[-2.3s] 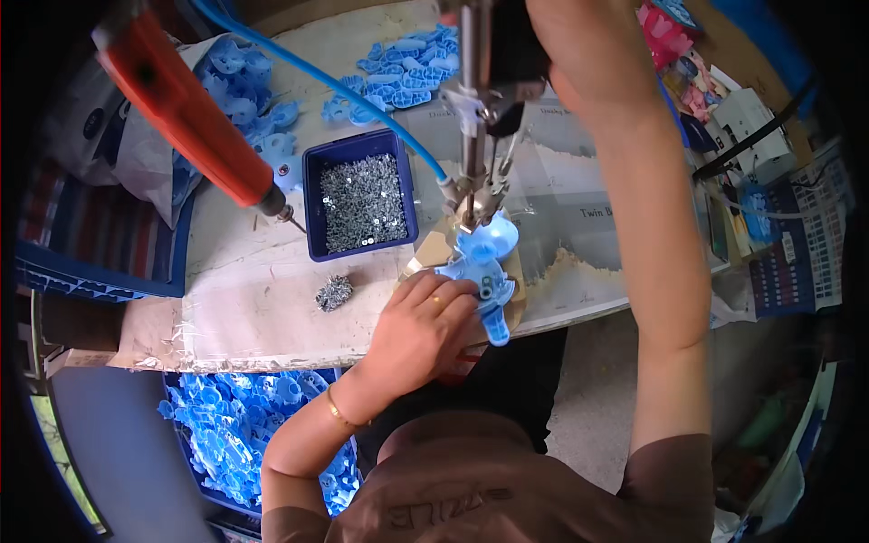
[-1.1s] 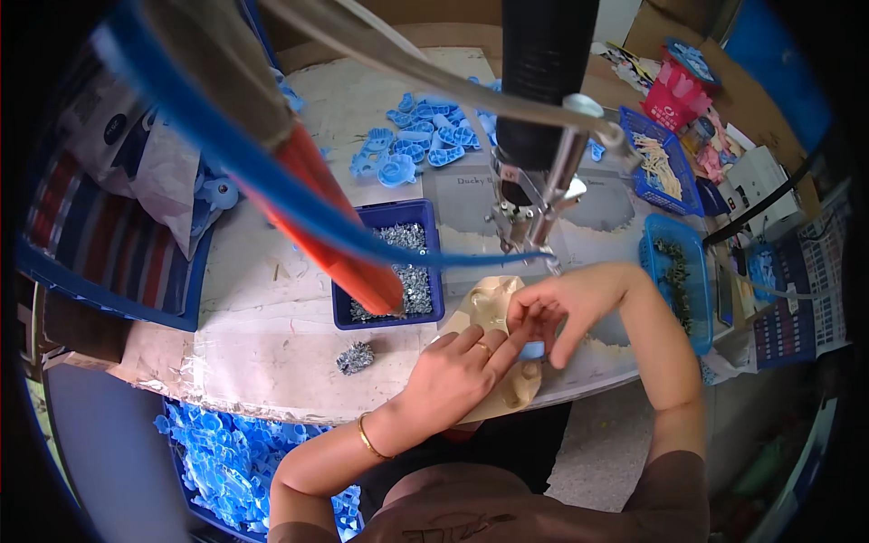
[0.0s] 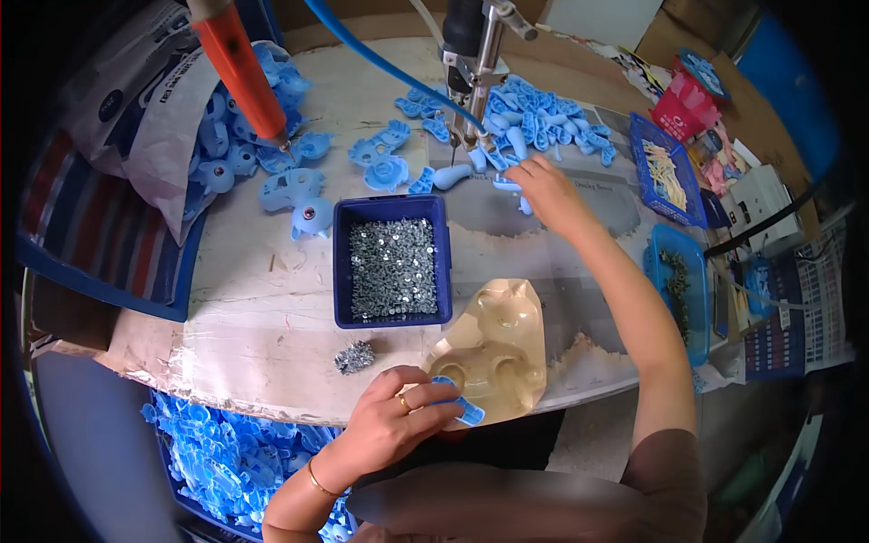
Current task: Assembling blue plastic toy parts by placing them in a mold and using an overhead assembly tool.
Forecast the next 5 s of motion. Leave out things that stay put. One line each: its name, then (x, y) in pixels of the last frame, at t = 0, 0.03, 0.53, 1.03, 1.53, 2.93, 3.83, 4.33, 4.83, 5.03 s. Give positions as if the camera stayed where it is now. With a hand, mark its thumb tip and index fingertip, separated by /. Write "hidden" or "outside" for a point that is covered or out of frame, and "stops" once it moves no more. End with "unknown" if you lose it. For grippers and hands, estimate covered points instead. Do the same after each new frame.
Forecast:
blue toy body shell: (382, 153) (382, 153) (382, 153) (382, 153) (382, 153) (382, 153) (382, 153) (384, 155) (564, 207) (544, 353)
blue toy leg piece: (459, 403) (462, 403) (469, 397) (447, 392) hidden (454, 393) (450, 386) (455, 386) (454, 384) (448, 379)
blue toy leg piece: hidden hidden hidden hidden hidden (549, 203) (516, 393) stops
smooth blue toy leg piece: hidden hidden hidden (540, 194) (547, 255) stops
left hand: (443, 426)/(457, 408) (445, 426)/(461, 408) (450, 415)/(466, 403) (430, 411)/(442, 401) unknown
right hand: (526, 194)/(510, 180) (532, 199)/(516, 186) (471, 182)/(462, 169) (518, 186)/(511, 178) (488, 153)/(480, 147) (542, 183)/(529, 162) (519, 330)/(500, 311) (399, 163)/(394, 156) (586, 207)/(582, 189) (572, 318)/(557, 309)

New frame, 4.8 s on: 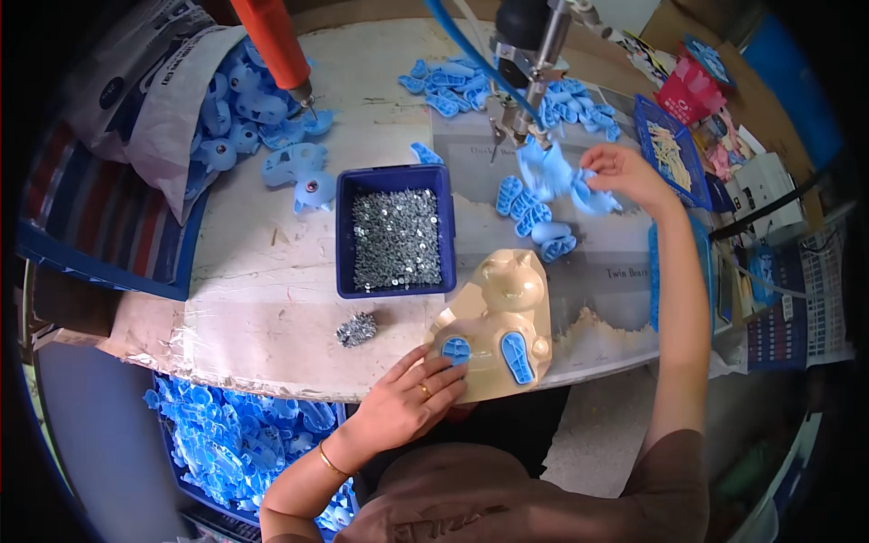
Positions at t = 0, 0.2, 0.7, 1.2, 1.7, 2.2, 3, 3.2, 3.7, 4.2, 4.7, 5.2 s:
blue toy body shell: (563, 179) (546, 324) (485, 337) (487, 318) (496, 320) (496, 320) (495, 318) (491, 318) (503, 310) stops
white plastic lever: hidden hidden hidden hidden hidden hidden hidden (675, 164) (538, 305) (512, 326) (465, 349) (492, 373)
left hand: (446, 404)/(460, 386) (439, 400)/(456, 381) (435, 409)/(457, 389) (436, 405)/(456, 388) (444, 403)/(466, 394) (449, 396)/(472, 386) (469, 382)/(494, 364) (482, 383)/(507, 367) (522, 317)/(528, 292) (485, 338)/(485, 334) (439, 356)/(460, 345) (472, 376)/(496, 375)
right hand: (586, 180)/(581, 162) (573, 288)/(558, 279) (503, 325)/(486, 316) (489, 373)/(471, 353) (672, 241)/(667, 235) (635, 180)/(642, 173) (669, 171)/(671, 172) (673, 165)/(676, 166) (573, 308)/(573, 299) (655, 229)/(654, 221) (673, 298)/(675, 285) (682, 287)/(675, 276)

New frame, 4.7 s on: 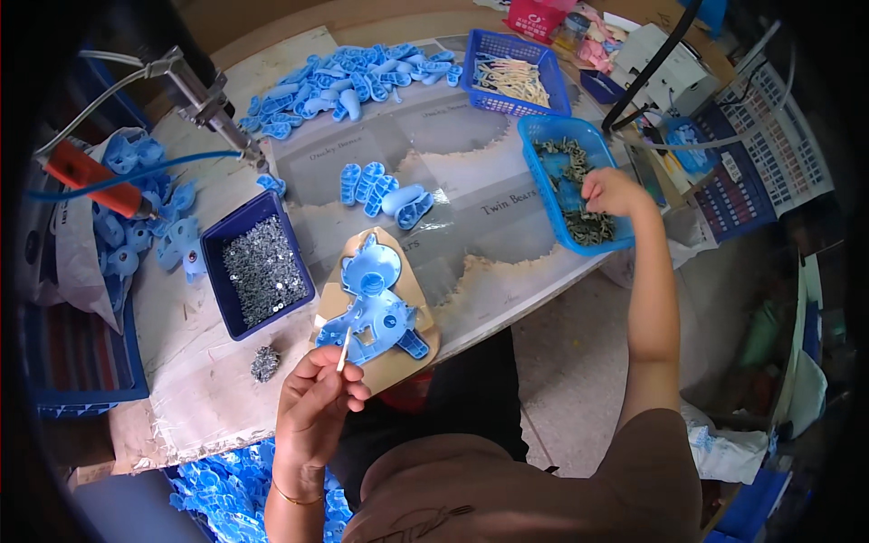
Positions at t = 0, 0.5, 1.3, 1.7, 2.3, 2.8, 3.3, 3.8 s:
white plastic lever: (345, 349) (379, 364) (364, 348) (382, 304) (362, 322) (382, 342) (372, 334) (364, 328)
small metal spring: hidden (589, 195) (591, 189) (458, 261) (394, 300) (397, 338) (383, 326) (387, 317)
left hand: (320, 365)/(340, 347) (358, 373)/(384, 363) (351, 357)/(368, 363) (384, 321)/(390, 318) (367, 329)/(384, 333) (387, 348)/(377, 346) (386, 355)/(371, 334) (357, 345)/(338, 316)
right hand: (590, 207)/(588, 194) (594, 191)/(581, 185) (586, 193)/(586, 191) (473, 264)/(469, 252) (410, 303)/(397, 293) (393, 323)/(391, 322) (387, 336)/(375, 321) (394, 312)/(386, 295)

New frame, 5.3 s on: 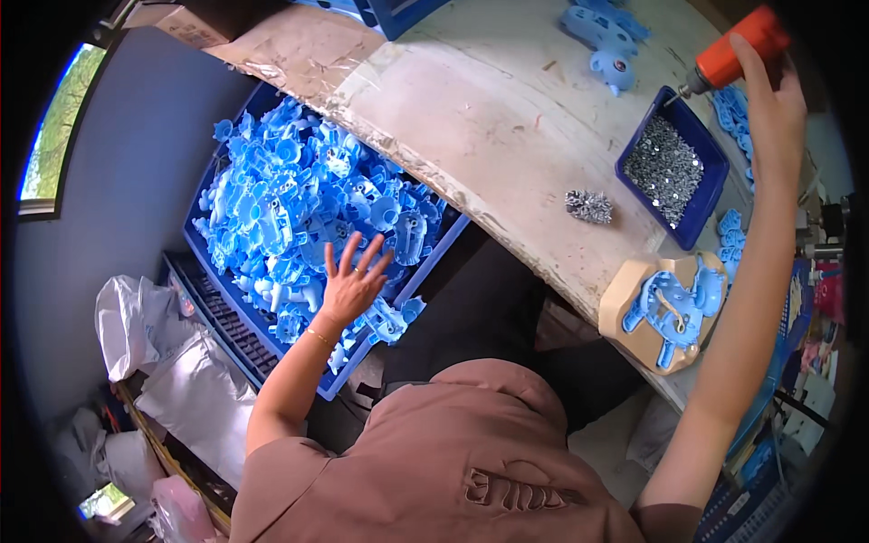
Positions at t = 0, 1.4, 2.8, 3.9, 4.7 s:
orange electric screwdriver: (740, 49) (760, 112) (807, 226) (799, 259) (761, 254)
blue toy body shell: (676, 304) (676, 304) (676, 304) (671, 310) (639, 298)
left hand: (381, 275)/(387, 250) (374, 325)/(380, 275) (641, 188)/(643, 179) (654, 293)/(663, 275) (642, 290)/(657, 255)
right hand: (738, 38)/(756, 33) (771, 110)/(770, 79) (764, 246)/(763, 188) (755, 256)/(756, 210) (695, 255)/(719, 230)

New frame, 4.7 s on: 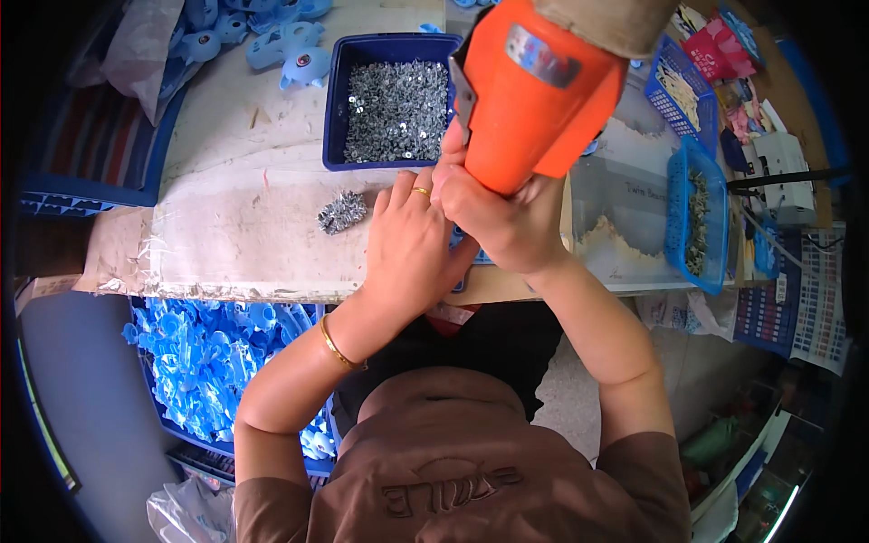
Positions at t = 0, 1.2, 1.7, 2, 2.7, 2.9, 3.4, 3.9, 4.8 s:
black pneumatic screwdriver: hidden (738, 144) (743, 155) outside hidden hidden hidden hidden hidden
blue toy body shell: (464, 244) (516, 205) (524, 229) (525, 221) hidden hidden hidden hidden hidden
blue toy leg piece: (537, 273) (537, 273) (537, 273) (525, 293) hidden hidden hidden hidden hidden
blue toy leg piece: hidden hidden hidden (591, 148) (581, 180) (537, 264) (464, 267) (449, 257) (453, 253)
blue toy leg piece: hidden hidden hidden hidden hidden hidden hidden (588, 62) (533, 262)
left hand: (470, 231)/(455, 189) (499, 269)/(508, 246) (499, 268)/(508, 246) (484, 280)/(487, 263) (300, 341)/(292, 294) (491, 299)/(534, 259) (442, 295)/(464, 263) (445, 305)/(455, 266) (445, 296)/(460, 266)
right hand: (443, 178)/(440, 131) (715, 61)/outside unknown

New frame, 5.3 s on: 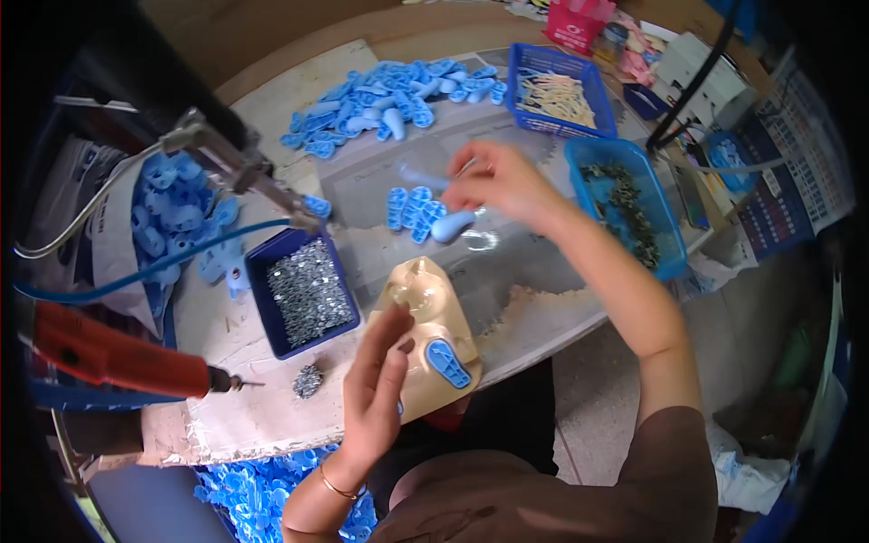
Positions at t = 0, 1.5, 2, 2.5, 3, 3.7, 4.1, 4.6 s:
blue toy body shell: (225, 265) (225, 265) (225, 265) (225, 265) (225, 265) (239, 446) (414, 353) (408, 345)
blue plastic lever: (425, 176) (441, 349) (436, 352) (408, 362) (419, 345) (441, 308) (503, 269) (470, 308)
left hand: (398, 353)/(399, 310) (436, 359)/(428, 358) (435, 362)/(419, 359) (424, 379)/(407, 352) (240, 290)/(236, 266) (193, 421)/(192, 406) (396, 280)/(408, 271) (403, 379)/(382, 332)
right hand: (450, 191)/(450, 181) (445, 329)/(435, 323) (435, 347)/(434, 343) (435, 357)/(424, 346) (451, 332)/(441, 319) (475, 304)/(465, 290) (530, 271)/(520, 253) (508, 299)/(497, 281)

